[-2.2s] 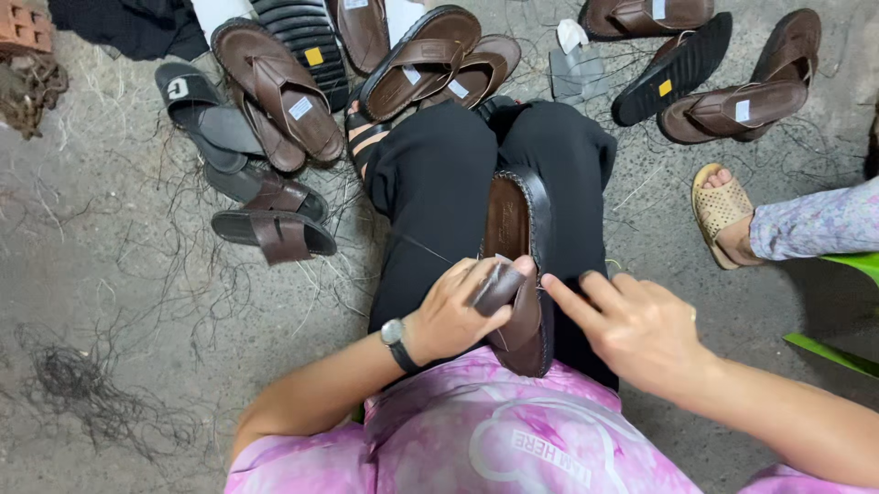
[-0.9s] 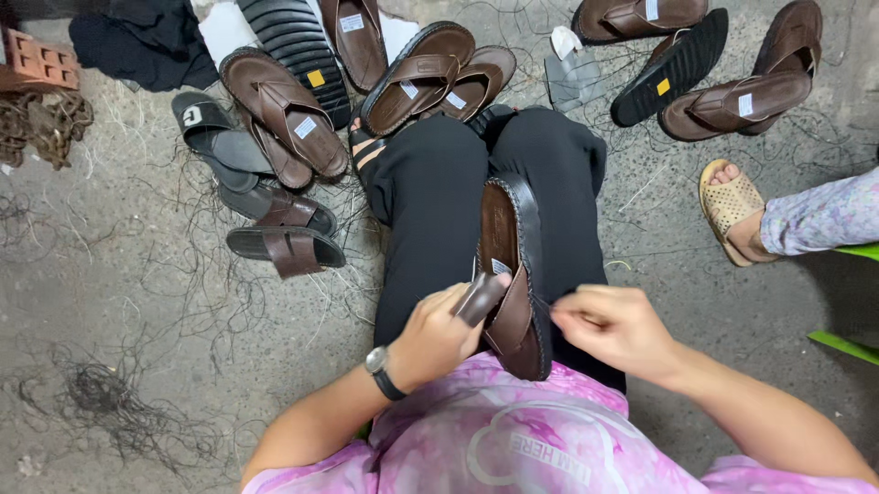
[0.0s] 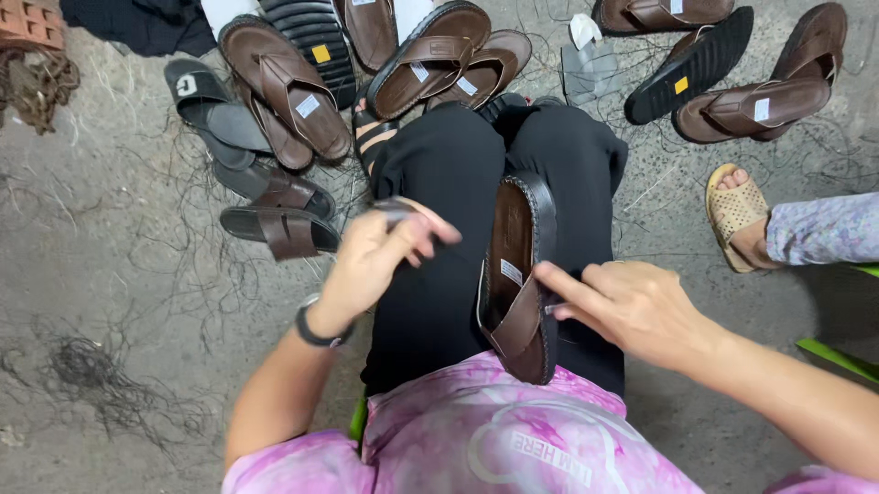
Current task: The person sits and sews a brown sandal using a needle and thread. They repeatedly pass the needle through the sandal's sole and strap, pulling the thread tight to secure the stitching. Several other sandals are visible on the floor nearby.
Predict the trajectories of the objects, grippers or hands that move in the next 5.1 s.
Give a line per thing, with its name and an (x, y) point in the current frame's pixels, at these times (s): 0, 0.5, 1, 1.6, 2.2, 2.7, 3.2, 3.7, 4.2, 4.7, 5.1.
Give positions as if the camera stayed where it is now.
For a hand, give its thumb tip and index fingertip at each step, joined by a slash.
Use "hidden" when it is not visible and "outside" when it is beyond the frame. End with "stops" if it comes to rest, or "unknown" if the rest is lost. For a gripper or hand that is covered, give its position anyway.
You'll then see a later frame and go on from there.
brown leather sandal: (522, 279) (526, 276) (524, 278) (526, 277) (540, 276) (540, 278) (542, 273) (516, 289) (533, 273) (526, 268) (524, 273)
wooden-handled sewing awl: (604, 296) (637, 297) (603, 300) (636, 305) (659, 332) (653, 336) (709, 356) (738, 291) (631, 290) (612, 287) (619, 297)
thin dark thread: (464, 257) (421, 256) hidden hidden hidden (600, 317) (632, 312) (583, 287) (524, 263) (456, 236) (428, 245)
left hand: (427, 217)/(450, 233) (541, 297)/(536, 263) (530, 290)/(509, 283) (520, 298)/(546, 266) (575, 302)/(586, 259) (576, 310)/(570, 280) (575, 297)/(562, 296) (468, 271)/(482, 264) (525, 313)/(493, 315) (342, 162)/(330, 126) (532, 283)/(524, 271)
right hand: (566, 301)/(541, 266) (598, 312)/(560, 280) (577, 292)/(569, 285) (631, 303)/(573, 280) (617, 344)/(652, 295) (620, 328)/(612, 340) (695, 351)/(687, 346) (700, 284)/(691, 277) (589, 290)/(556, 264) (589, 295)/(558, 269) (569, 301)/(549, 276)

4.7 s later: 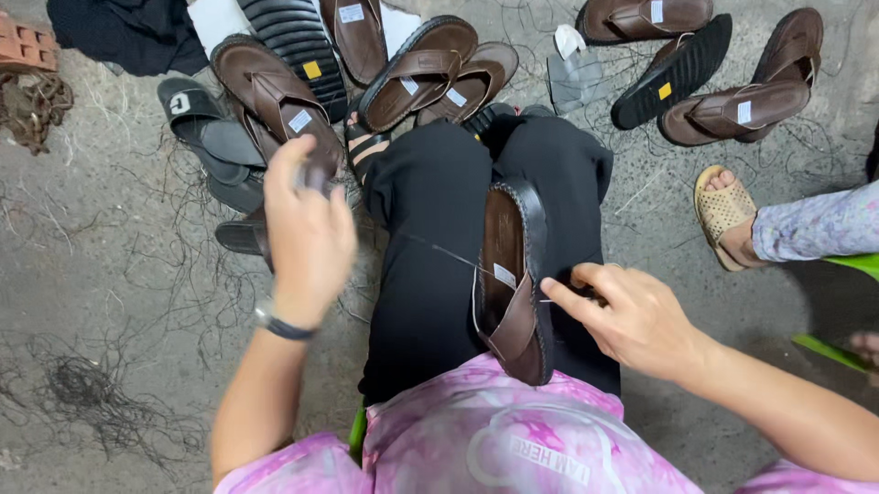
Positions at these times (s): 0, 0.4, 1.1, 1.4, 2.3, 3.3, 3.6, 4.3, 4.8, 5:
wooden-handled sewing awl: (599, 296) (607, 305) (715, 306) (610, 333) (607, 289) (592, 299) (589, 303) (595, 360) (835, 209) (606, 309)
thin dark thread: (446, 252) (420, 262) (569, 290) (557, 296) (463, 275) (423, 256) (454, 261) (525, 272) (576, 280) (548, 288)
left hand: (333, 185)/(321, 153) (522, 295)/(514, 284) (495, 307)/(517, 278) (491, 308)/(497, 307) (427, 226)/(453, 255) (534, 291)/(517, 267) (495, 341)/(510, 336) (479, 317)/(515, 281) (296, 236)/(292, 252) (481, 300)/(472, 285)
right hand: (578, 305)/(546, 281) (559, 311)/(539, 287) (686, 304)/(618, 269) (562, 337)/(553, 327) (568, 291)/(529, 270) (557, 292)/(547, 282) (562, 308)/(562, 287) (555, 365)/(550, 362) (820, 213)/(806, 188) (572, 321)/(561, 274)

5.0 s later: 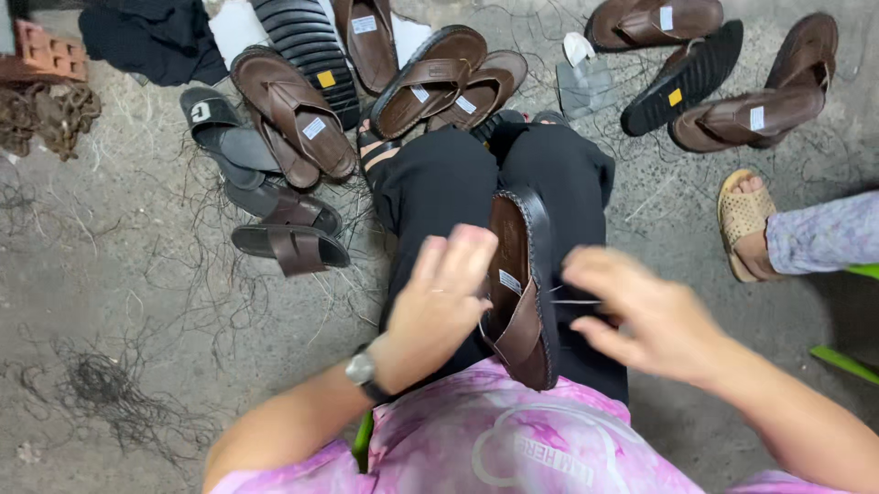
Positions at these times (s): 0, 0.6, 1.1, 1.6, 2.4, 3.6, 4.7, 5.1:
wooden-handled sewing awl: (613, 310) (596, 293) (609, 309) (603, 306) (794, 337) (634, 300) (602, 308) (613, 365)
thin dark thread: (555, 288) (433, 230) hidden hidden (478, 277) (441, 255) hidden hidden
left hand: (488, 299)/(480, 283) (392, 176)/(392, 207) (532, 298)/(512, 263) (512, 303)/(510, 293) (287, 246)/(292, 208) (534, 298)/(533, 266) (519, 308)/(512, 311) (555, 315)/(558, 265)
right hand: (578, 322)/(568, 275) (566, 298)/(541, 267) (563, 312)/(550, 286) (583, 309)/(547, 284) outside (596, 309)/(556, 279) (595, 311)/(564, 288) (597, 371)/(561, 353)

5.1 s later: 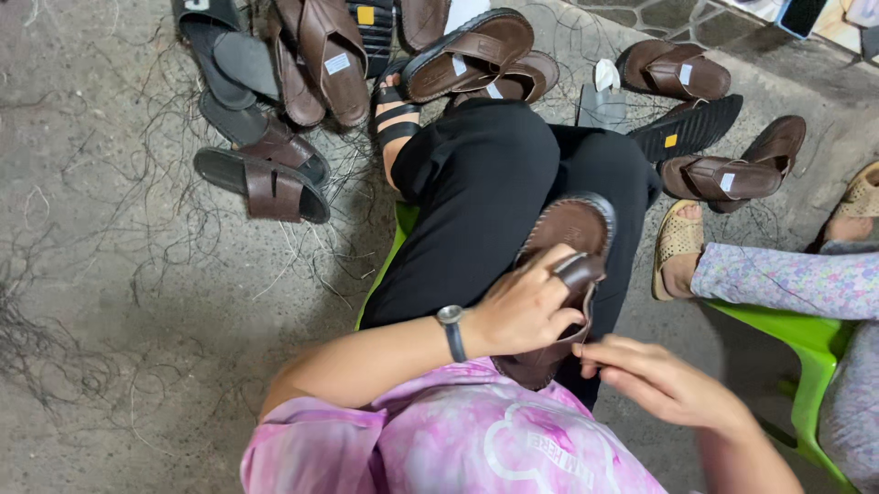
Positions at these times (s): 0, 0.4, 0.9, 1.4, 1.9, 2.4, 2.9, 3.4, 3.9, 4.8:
brown leather sandal: (558, 288) (573, 285) (547, 290) (557, 291) (564, 280) (565, 290) (562, 287) (563, 288) (580, 290) (575, 291)
wooden-handled sewing awl: (625, 373) (657, 336) (716, 388) (626, 324) (658, 290) (662, 330) (606, 306) (703, 333) (650, 343) (769, 336)
thin dark thread: hidden hidden (618, 331) hidden hidden hidden hidden (604, 297) (607, 325) (536, 256)
left hand: (581, 315)/(600, 268) (599, 310)/(601, 301) (559, 288)/(581, 261) (533, 284)/(524, 266) (534, 169)/(544, 194) (572, 303)/(599, 261) (557, 309)/(537, 310) (565, 281)/(556, 293) (583, 296)/(573, 293) (446, 249)/(493, 192)
right hand: (608, 377)/(572, 353) (623, 329)/(622, 322) (686, 384)/(680, 372) (587, 326)/(594, 289) (624, 279)/(583, 258) (621, 326)/(591, 281) (583, 307)/(578, 287) (691, 340)/(656, 301) (614, 337)/(615, 310) (721, 310)/(774, 293)

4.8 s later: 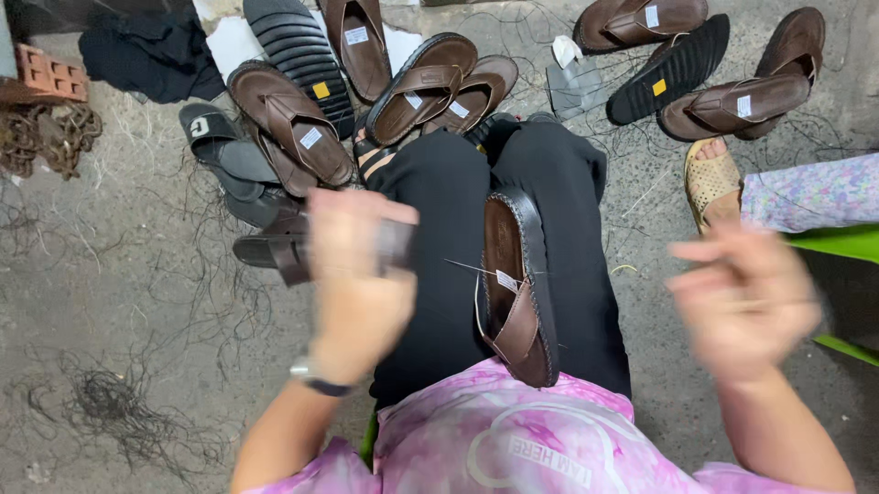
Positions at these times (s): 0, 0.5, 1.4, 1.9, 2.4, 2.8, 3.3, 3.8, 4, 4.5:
brown leather sandal: (519, 288) (517, 283) (507, 276) (511, 278) (489, 277) (507, 274) (538, 281) (527, 278) (522, 280) (501, 282)
wooden-handled sewing awl: (735, 281) (612, 281) (629, 285) (632, 283) (600, 282) (631, 292) (630, 297) (618, 291) (615, 287) (603, 280)
thin dark thread: (470, 266) (447, 265) (414, 263) (417, 264) (409, 260) hidden hidden hidden hidden hidden
left hand: (391, 282)/(411, 222) (436, 221)/(438, 257) (532, 284)/(531, 251) (531, 285)/(533, 247) (531, 293)/(524, 261) (549, 329)/(554, 326) (562, 298)/(546, 282) (563, 295)/(539, 261) (560, 296)/(532, 265) (496, 289)/(512, 238)
right hand: (683, 266)/(721, 236) (580, 275)/(536, 264) (601, 295)/(556, 267) (601, 289)/(554, 265) (568, 279)/(561, 270) (608, 287)/(597, 267) (600, 295)/(580, 272) (599, 285)/(573, 260) (590, 282)/(574, 257) (578, 286)/(572, 268)

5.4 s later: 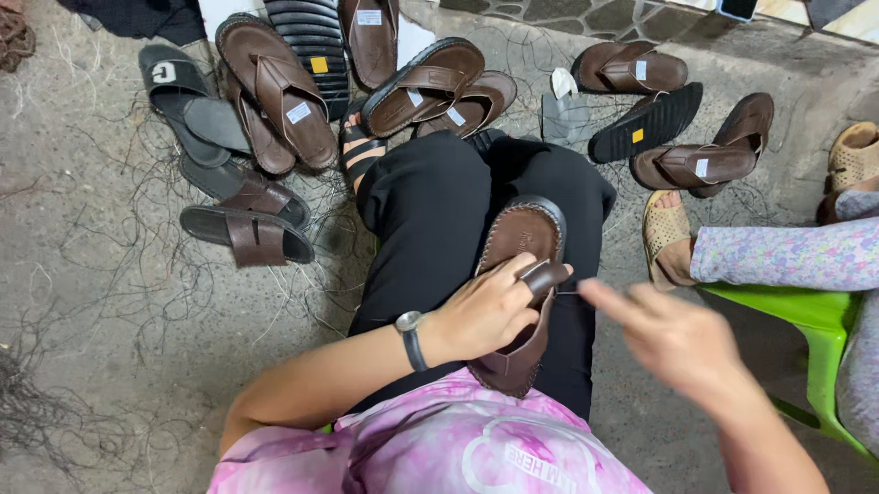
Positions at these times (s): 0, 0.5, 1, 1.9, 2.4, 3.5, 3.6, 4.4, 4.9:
brown leather sandal: (519, 295) (545, 300) (525, 306) (518, 301) (508, 285) (505, 279) (504, 275) (513, 279) (525, 267)
wooden-handled sewing awl: (646, 316) (639, 339) (640, 356) (610, 308) (602, 289) (586, 297) (579, 292) (577, 287) (655, 311)
thin dark thread: (566, 292) (576, 309) (585, 325) hidden hidden hidden hidden hidden (557, 279)
left hand: (544, 312)/(539, 291) (567, 315)/(599, 285) (551, 330)/(578, 282) (524, 322)/(497, 320) (509, 262)/(495, 276) (520, 284)/(513, 254) (517, 271)/(507, 255) (508, 287)/(505, 284) (546, 277)/(536, 244)
right hand: (629, 321)/(589, 288) (611, 322)/(611, 339) (614, 360)/(615, 354) (566, 297)/(554, 278) (544, 288)/(529, 257) (550, 291)/(538, 276) (548, 282)/(538, 280) (549, 289)/(536, 270) (667, 335)/(597, 285)

